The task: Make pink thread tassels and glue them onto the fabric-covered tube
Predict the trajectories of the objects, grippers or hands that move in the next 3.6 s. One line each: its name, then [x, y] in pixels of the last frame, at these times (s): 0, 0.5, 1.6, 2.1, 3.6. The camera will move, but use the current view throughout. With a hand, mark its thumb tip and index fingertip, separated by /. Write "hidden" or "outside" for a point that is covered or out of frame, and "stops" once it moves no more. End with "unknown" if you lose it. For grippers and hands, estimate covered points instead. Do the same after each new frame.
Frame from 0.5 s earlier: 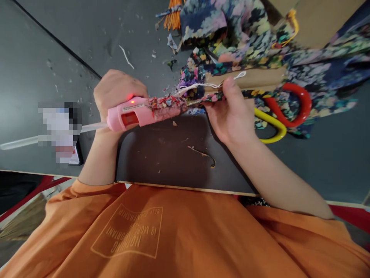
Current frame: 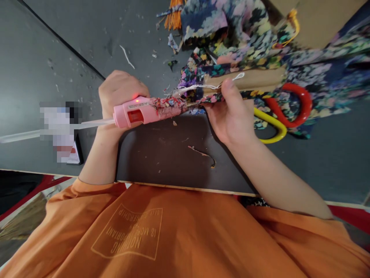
pink hot glue gun: [148, 111] [147, 111] [144, 104] [143, 102] [138, 95]
left hand: [146, 99]/[130, 98] [150, 107]/[146, 107] [148, 99]/[138, 104] [149, 97]/[133, 105] [151, 89]/[134, 96]
right hand: [222, 81]/[216, 82] [220, 80]/[217, 93] [219, 83]/[221, 64] [221, 84]/[218, 84] [217, 84]/[220, 65]

